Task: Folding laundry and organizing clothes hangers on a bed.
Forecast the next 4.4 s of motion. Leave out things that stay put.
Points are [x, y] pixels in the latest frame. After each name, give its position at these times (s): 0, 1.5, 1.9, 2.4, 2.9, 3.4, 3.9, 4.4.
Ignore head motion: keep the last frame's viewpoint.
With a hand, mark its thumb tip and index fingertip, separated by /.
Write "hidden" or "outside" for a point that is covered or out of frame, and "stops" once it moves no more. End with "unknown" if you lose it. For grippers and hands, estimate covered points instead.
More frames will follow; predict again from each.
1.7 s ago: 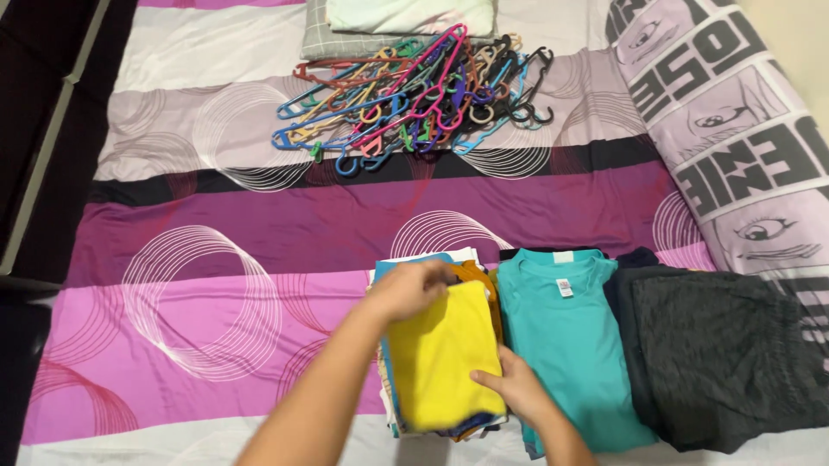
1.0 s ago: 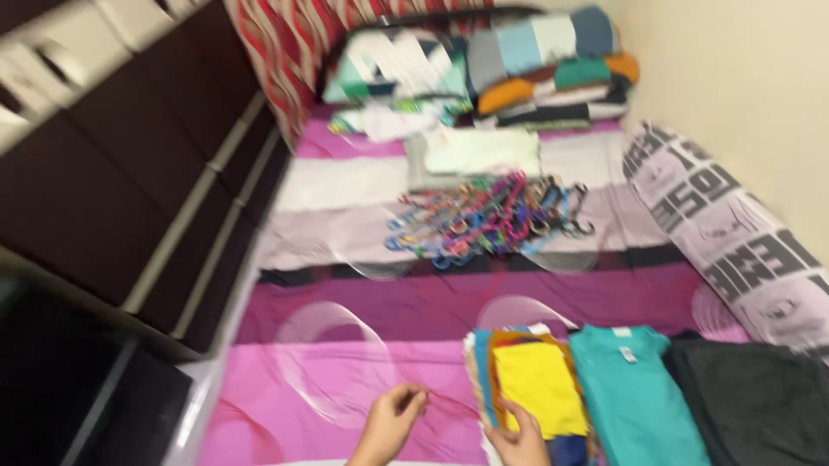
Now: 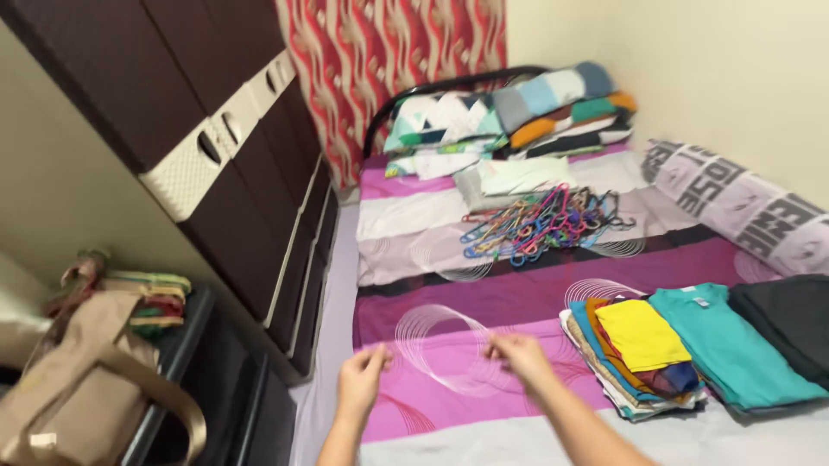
left hand: [384, 343]/[391, 348] [390, 225]/[393, 233] [428, 228]/[430, 233] [426, 193]/[424, 199] [429, 179]/[430, 182] [449, 177]/[449, 181] [456, 164]/[457, 165] [489, 199]/[504, 184]
right hand: [492, 334]/[490, 349] [418, 259]/[422, 259] [455, 256]/[454, 260] [442, 203]/[441, 205] [447, 199]/[442, 203] [450, 181]/[448, 182] [468, 171]/[467, 173] [515, 221]/[515, 222]

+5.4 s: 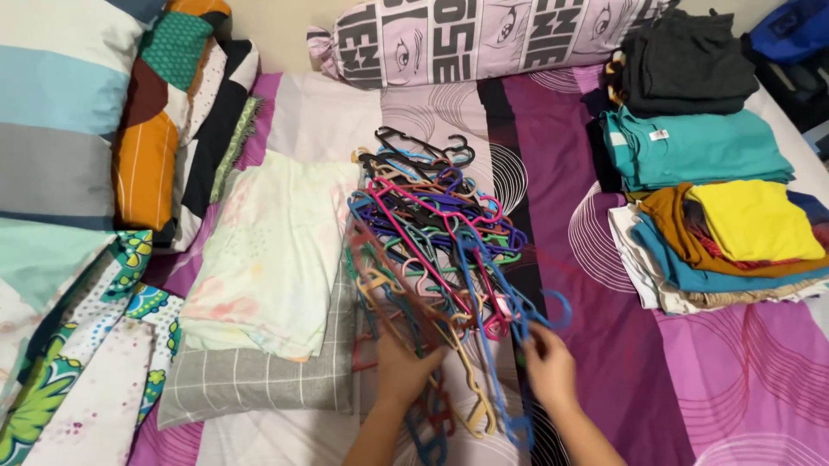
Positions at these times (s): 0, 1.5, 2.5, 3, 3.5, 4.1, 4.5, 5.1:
bunch of colorful hangers: [440, 337] [440, 343] [463, 384] [520, 402] [563, 427] [511, 291] [502, 290] [474, 298]
salmon pink hanger: hidden [417, 346] [417, 346] [436, 325] [456, 350] [477, 359] [471, 368] [470, 366]
left hand: [442, 353]/[379, 320] [436, 362]/[412, 354] [421, 365]/[441, 381] [398, 360]/[384, 356] [396, 374]/[398, 358] [401, 328]/[385, 299] [438, 406]/[400, 356] [440, 389]/[422, 358]
right hand: [524, 342]/[526, 328] [462, 363]/[470, 354] [509, 411]/[507, 392] [569, 415]/[565, 399] [643, 447]/[630, 441] [555, 306]/[556, 291] [555, 282]/[547, 260] [518, 316]/[521, 295]

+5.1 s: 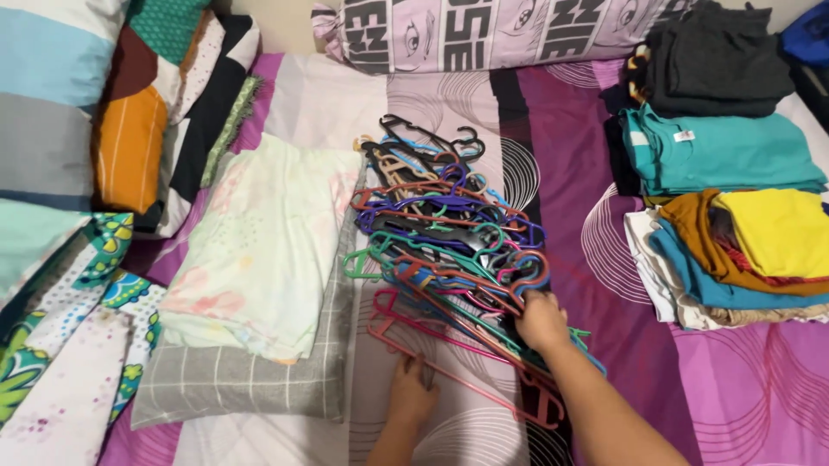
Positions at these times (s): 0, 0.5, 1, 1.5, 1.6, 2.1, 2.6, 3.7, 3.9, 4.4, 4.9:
bunch of colorful hangers: [473, 295] [499, 280] [443, 345] [484, 360] [482, 366] [479, 367] [485, 377] [475, 367] [475, 381] [470, 390] [466, 374]
purple hanger: hidden hidden [457, 226] [457, 226] [457, 226] [457, 226] [457, 226] [448, 239] [454, 246] [506, 301] [511, 289]
left hand: [434, 387]/[417, 354] [430, 370]/[419, 354] [426, 349]/[431, 357] [440, 372]/[410, 306] [444, 382]/[425, 312] [444, 371]/[442, 319] [488, 400]/[495, 355] [400, 259]/[401, 256] [411, 285]/[419, 280] [441, 327]/[446, 299] [425, 288]/[430, 277]
right hand: [518, 316]/[523, 295] [547, 320]/[546, 305] [491, 366]/[501, 347] [523, 386]/[528, 356] [514, 397]/[516, 362] [494, 398]/[521, 345] [483, 406]/[527, 348] [492, 392]/[507, 354] [491, 417]/[505, 367] [494, 402]/[510, 351] [498, 389]/[508, 344]

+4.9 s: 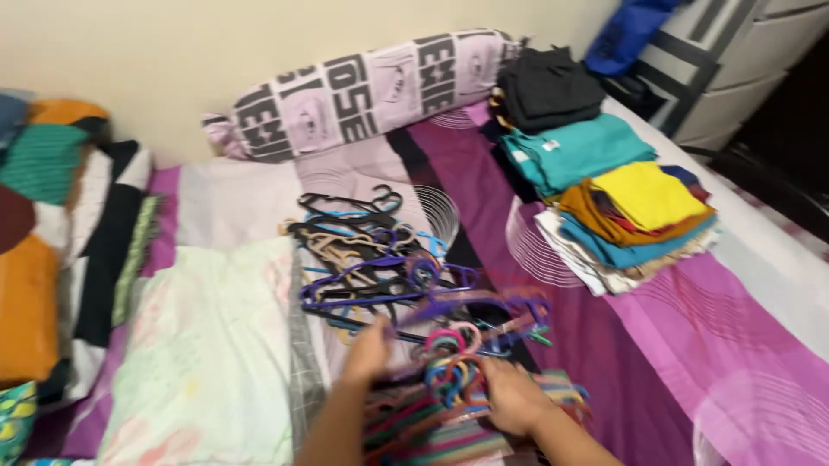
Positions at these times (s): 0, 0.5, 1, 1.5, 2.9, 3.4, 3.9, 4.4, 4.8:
bunch of colorful hangers: [456, 408] [453, 390] [451, 399] [452, 392] [458, 391] [460, 388] [465, 393] [470, 409] [472, 411]
purple hanger: [466, 311] [465, 320] [447, 283] [438, 352] hidden hidden hidden hidden hidden
purple hanger: [389, 282] [389, 282] [389, 282] [389, 282] [390, 286] [415, 315] [427, 320] [441, 348] [457, 322]
left hand: [389, 340]/[390, 327] [425, 325]/[403, 327] [410, 294]/[393, 308] [398, 364]/[395, 370] [381, 324]/[378, 301] [397, 342]/[398, 335] [398, 320]/[394, 298] [418, 346]/[424, 331] [416, 333]/[420, 319]
right hand: [489, 408]/[483, 362] [482, 404]/[475, 358] [484, 418]/[475, 363] [473, 414]/[476, 347] [467, 427]/[488, 358] [470, 428]/[492, 360] [473, 430]/[484, 362] [475, 454]/[475, 396] [473, 457]/[487, 375]

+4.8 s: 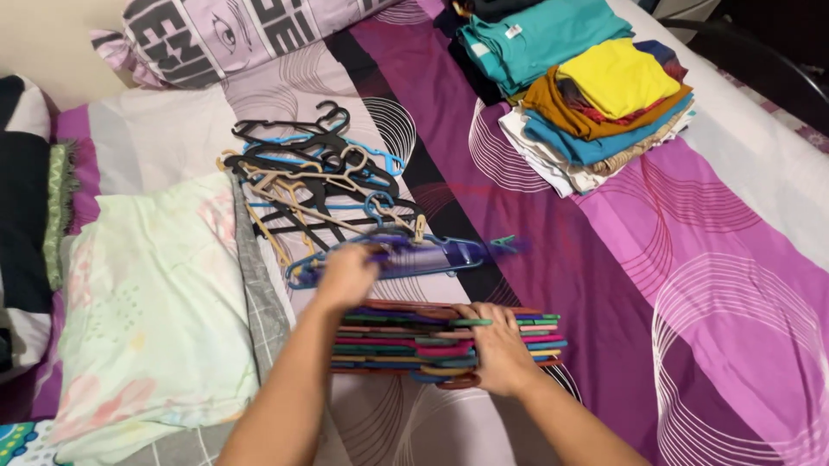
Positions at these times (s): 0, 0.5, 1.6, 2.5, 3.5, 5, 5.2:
bunch of colorful hangers: [440, 343] [438, 332] [430, 321] [431, 320] [445, 323] stops
purple hanger: [414, 255] [438, 295] hidden hidden hidden hidden hidden
steel blue hanger: [385, 249] [385, 249] [366, 250] [368, 251] [388, 258] [466, 238] [454, 245]
beige clothespin: [420, 228] [420, 228] [420, 228] [416, 246] hidden [616, 256] [616, 256]
left hand: [375, 271]/[379, 256] [415, 374]/[406, 284] [432, 361]/[421, 297] [443, 361]/[423, 278] [446, 363]/[426, 291] [452, 360]/[432, 291] [453, 359]/[432, 292]
right hand: [444, 387]/[453, 305] [442, 381]/[449, 309] [465, 254]/[465, 224] [423, 233]/[429, 229] [527, 242]/[536, 218] [518, 238]/[528, 209] [506, 245]/[506, 237]

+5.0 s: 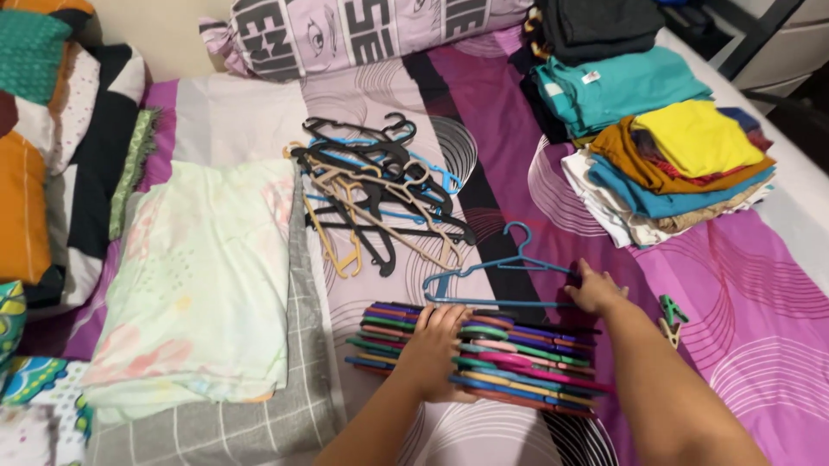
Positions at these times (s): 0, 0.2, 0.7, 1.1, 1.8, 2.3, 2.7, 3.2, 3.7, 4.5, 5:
bunch of colorful hangers: [479, 356] [482, 357] [479, 342] [492, 333] [493, 331] [491, 330] [484, 331] stops
steel blue hanger: [512, 276] [498, 281] [477, 298] hidden hidden hidden hidden hidden hidden hidden hidden
taupe hanger: [392, 207] [392, 207] [392, 207] [392, 207] [392, 207] [529, 190] [542, 201] hidden hidden hidden hidden
pale yellow hanger: [328, 220] [328, 220] [328, 220] [328, 220] [381, 207] [419, 235] [419, 235] [419, 235] [419, 235] [449, 250] [479, 281]
black hanger: [356, 214] [356, 214] [356, 214] [356, 214] [356, 214] [356, 214] [356, 214] [467, 243] [458, 186] [410, 179] [410, 179]
left hand: [477, 400]/[469, 324] [479, 399]/[469, 325] [479, 388]/[466, 298] [484, 381]/[480, 284] [440, 262]/[430, 252] [428, 227]/[429, 220] [402, 241]/[408, 232] [410, 255]/[400, 233] [388, 200]/[389, 190] [410, 251]/[416, 246] [420, 254]/[415, 245]
right hand: [566, 288]/[582, 259] [552, 292]/[553, 283] [528, 347]/[525, 295] [505, 381]/[521, 297] [501, 380]/[522, 295] [497, 379]/[523, 296] [498, 381]/[523, 298] [490, 385]/[519, 301] [487, 383]/[514, 301] [487, 382]/[518, 298] [493, 389]/[520, 301]

